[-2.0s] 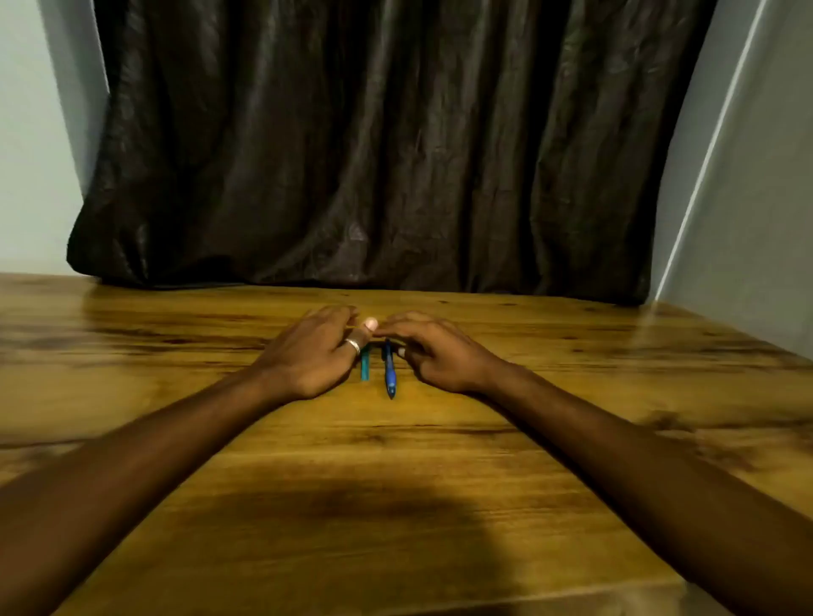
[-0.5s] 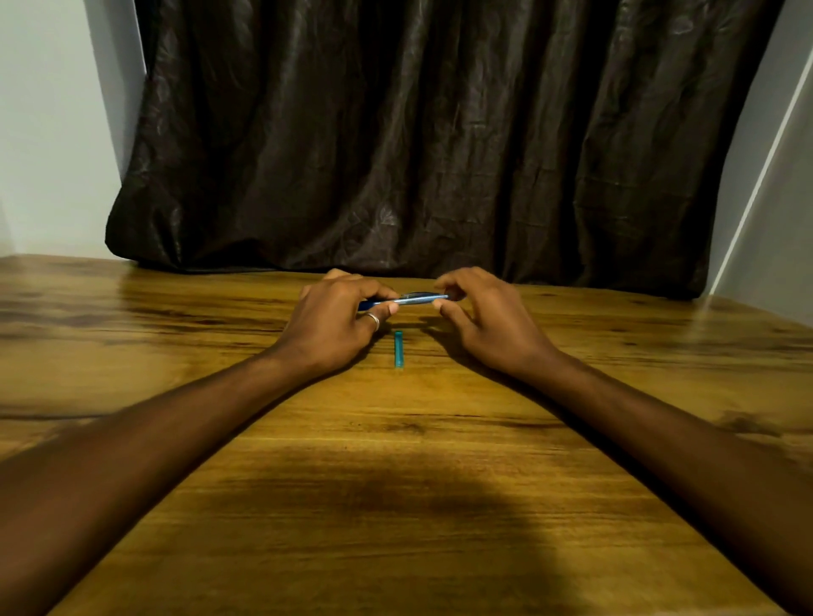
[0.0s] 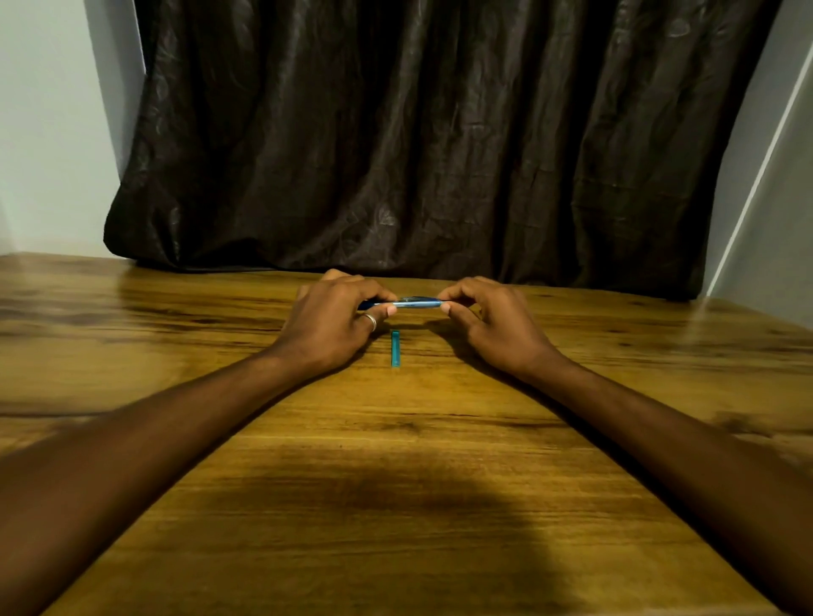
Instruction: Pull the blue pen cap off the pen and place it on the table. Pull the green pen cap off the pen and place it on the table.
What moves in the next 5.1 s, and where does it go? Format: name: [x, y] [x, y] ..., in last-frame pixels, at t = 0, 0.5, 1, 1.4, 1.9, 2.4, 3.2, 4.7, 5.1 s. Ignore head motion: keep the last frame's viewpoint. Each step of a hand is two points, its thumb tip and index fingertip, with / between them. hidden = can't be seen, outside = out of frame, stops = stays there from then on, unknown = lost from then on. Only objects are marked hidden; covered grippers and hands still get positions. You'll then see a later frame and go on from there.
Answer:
blue mechanical pencil: [394, 304] [392, 308] [381, 300] [381, 299] [390, 307] [392, 307] [386, 299] [357, 278] [354, 274]
small green tube cap: [395, 333] [395, 333] [395, 333] [395, 333] [395, 333] [395, 333] [395, 333] [396, 333] [370, 337]
small translucent pencil end cap: [443, 302] [443, 309] hidden hidden hidden hidden [445, 335] stops
tiny white pencil eraser: hidden hidden [431, 299] [430, 299] [441, 309] [446, 305] [460, 339] stops
left hand: [391, 305]/[396, 293] [389, 305]/[393, 293] [382, 298]/[386, 288] [382, 298]/[386, 287] [390, 308]/[396, 297] [391, 307]/[397, 298] [386, 300]/[391, 292] [365, 279]/[362, 265] [365, 276]/[364, 262]
right hand: [445, 305]/[435, 300] [447, 309]/[439, 309] [447, 336]/[443, 331] [446, 333]/[434, 315] [444, 308]/[437, 305] [449, 301]/[447, 305] [463, 304]/[457, 298] [385, 344]/[415, 353] [403, 344]/[406, 351]

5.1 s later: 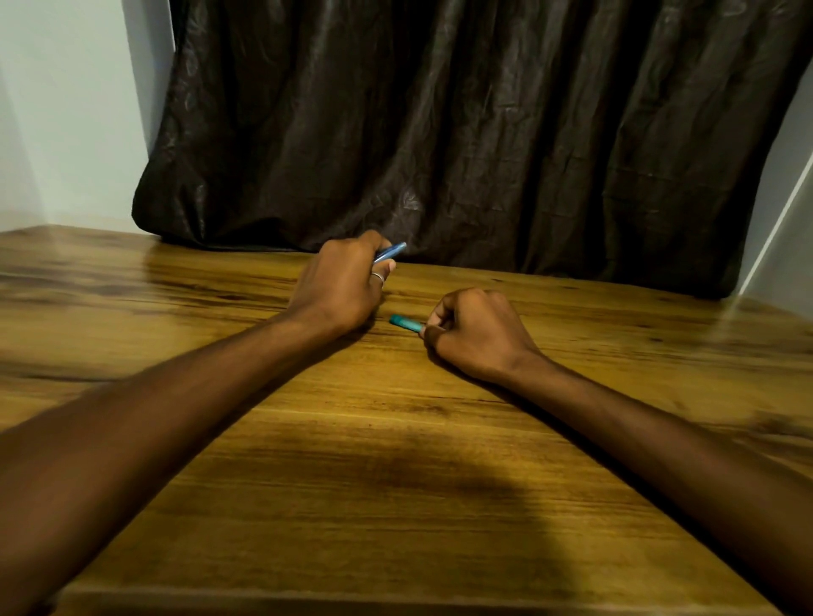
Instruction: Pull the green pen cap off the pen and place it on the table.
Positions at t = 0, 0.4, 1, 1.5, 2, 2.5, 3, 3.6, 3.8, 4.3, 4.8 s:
blue mechanical pencil: [381, 257] [375, 244] [412, 275] [394, 273] [396, 285] [400, 283] [388, 267] [388, 269] [393, 269] [394, 268] [391, 260]
teal lead refill tube: [414, 326] [419, 286] [447, 281] [425, 279] [425, 291] [424, 286] [405, 268] [408, 270] [421, 271] [432, 276] [430, 285]
small green tube cap: [395, 320] [403, 268] [467, 269] [446, 272] [443, 289] [452, 279] [447, 297] [441, 320] stops
left hand: [393, 259]/[391, 244] [394, 242]/[392, 240] [440, 288]/[443, 280] [421, 282]/[421, 282] [417, 288]/[422, 283] [414, 286]/[417, 272] [396, 267]/[395, 257] [401, 269]/[399, 262] [413, 269]/[412, 264] [421, 273]/[422, 279] [418, 266]/[413, 243]
right hand: [428, 329]/[431, 336] [432, 299]/[430, 289] [429, 306]/[442, 267] [442, 286]/[446, 268] [447, 285]/[443, 287] [457, 273]/[453, 278] [431, 315]/[436, 300] [449, 295]/[447, 273] [472, 255]/[465, 245] [452, 280]/[447, 267] [441, 302]/[438, 286]

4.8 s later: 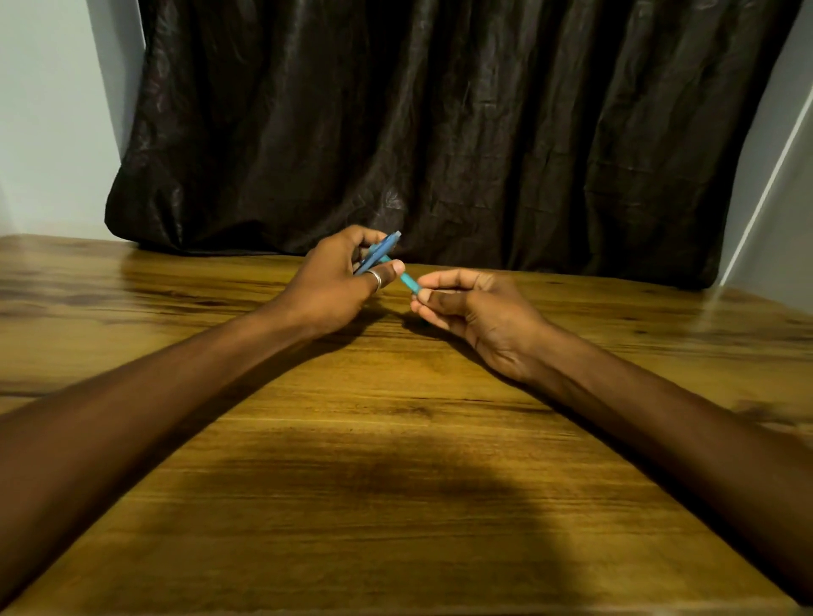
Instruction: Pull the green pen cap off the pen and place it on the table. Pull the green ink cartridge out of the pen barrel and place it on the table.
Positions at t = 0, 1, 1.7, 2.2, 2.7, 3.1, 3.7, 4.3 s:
blue mechanical pencil: [371, 259] [376, 273] [376, 301] [365, 305] [366, 291] [378, 281] [373, 309] [372, 311]
teal lead refill tube: [410, 283] [400, 304] [385, 332] [383, 320] [374, 322] stops
thin pencil lead: hidden [434, 289] [426, 304] hidden hidden hidden [444, 266] [442, 267]
left hand: [399, 264]/[393, 242] [403, 289]/[406, 288] [406, 334]/[400, 318] [388, 318]/[389, 314] [399, 295]/[395, 298] [404, 275]/[422, 268] [408, 287]/[428, 280] [407, 286]/[429, 278]
right hand: [423, 301]/[419, 285] [439, 284]/[438, 274] [440, 290]/[438, 279] [474, 268]/[473, 256] [473, 269]/[471, 258] [475, 261]/[472, 248] [475, 250]/[476, 235] [469, 253]/[471, 239]

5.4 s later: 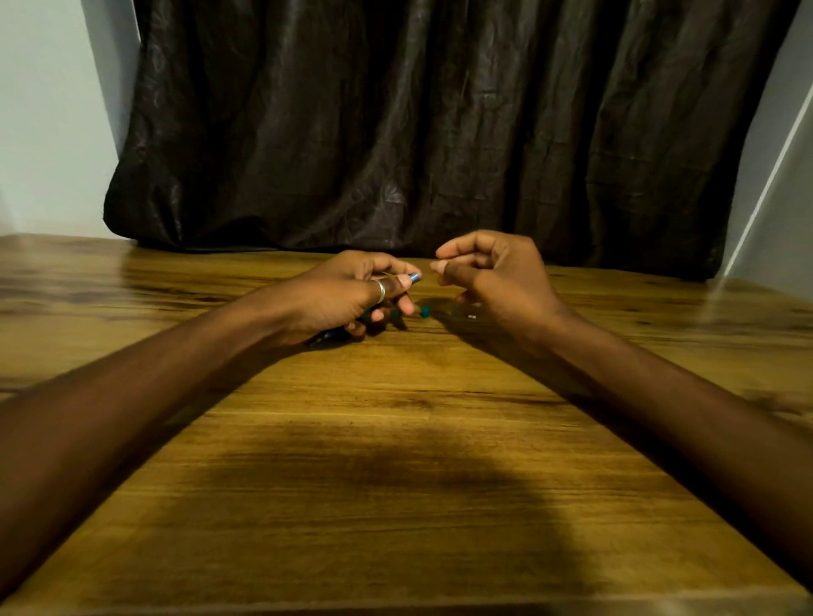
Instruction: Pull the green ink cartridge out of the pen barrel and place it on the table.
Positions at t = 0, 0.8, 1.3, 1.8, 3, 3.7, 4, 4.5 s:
blue mechanical pencil: [371, 306] [366, 281] [366, 298] [365, 300] [373, 265] [376, 269] [378, 272] [382, 275]
teal lead refill tube: [374, 316] [374, 316] [384, 317] [386, 316] [407, 273] [411, 280] stops
small green tube cap: [424, 311] [424, 311] hidden hidden [430, 269] [424, 279] stops
left hand: [409, 277]/[422, 275] [393, 292]/[388, 293] [386, 310]/[384, 310] [386, 316]/[385, 316] [402, 280]/[408, 271] [406, 283]/[410, 277] stops
right hand: [439, 264]/[441, 254] [430, 305]/[420, 286] [429, 312]/[407, 310] [426, 312]/[407, 309] [436, 275]/[432, 260] [432, 283]/[429, 266] stops

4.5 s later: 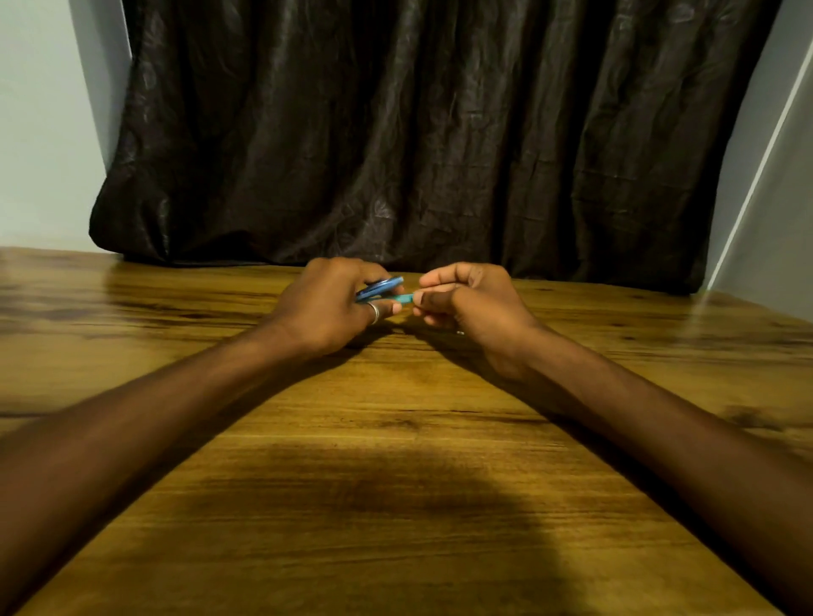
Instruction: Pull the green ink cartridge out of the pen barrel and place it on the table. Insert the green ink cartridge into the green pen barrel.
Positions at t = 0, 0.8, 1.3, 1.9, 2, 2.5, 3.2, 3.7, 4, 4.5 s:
blue mechanical pencil: [370, 292] [359, 311] [368, 298] [379, 303] [380, 305] [383, 306] stops
teal lead refill tube: [396, 300] [388, 330] stops
small green tube cap: [413, 298] [403, 329] stops
tiny white pencil eraser: [461, 332] [461, 332] [456, 334] [439, 317] [435, 313] [420, 297] stops
left hand: [396, 303]/[400, 291] [384, 323]/[379, 319] [393, 297]/[391, 285] [397, 299]/[408, 288] [398, 303]/[410, 293] [404, 307]/[416, 298] [406, 306]/[417, 298] [405, 310]/[416, 297] [406, 312]/[410, 289] [404, 310]/[406, 287]
right hand: [421, 302]/[422, 287] [464, 283]/[458, 288] [464, 334]/[458, 341] [454, 286]/[448, 284] [442, 288]/[438, 280] [427, 301]/[425, 281] [425, 303]/[423, 284] [425, 302]/[424, 283] [421, 301]/[425, 279] [438, 288]/[439, 272]

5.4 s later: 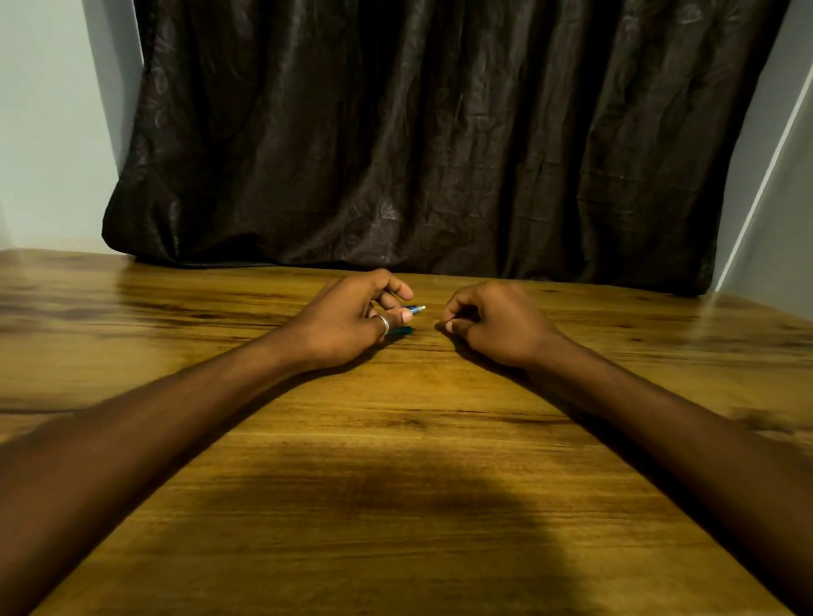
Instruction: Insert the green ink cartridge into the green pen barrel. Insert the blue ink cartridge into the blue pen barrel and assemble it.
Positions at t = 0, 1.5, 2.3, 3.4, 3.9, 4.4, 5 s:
blue mechanical pencil: [390, 318] [392, 314] [394, 313] [432, 309] [433, 270] [446, 284] [447, 285]
small translucent pencil end cap: [441, 326] [429, 302] [426, 302] [459, 254] [450, 214] hidden hidden
left hand: [407, 316]/[411, 296] [407, 312]/[412, 292] [410, 310]/[417, 287] [430, 323]/[432, 329] [433, 301]/[436, 320] [422, 259]/[450, 338] [418, 255]/[450, 336]
right hand: [448, 323]/[445, 329] [431, 300]/[428, 295] [428, 300]/[425, 291] [463, 242]/[447, 260] [451, 207]/[423, 230] [458, 218]/[436, 246] [459, 222]/[439, 246]

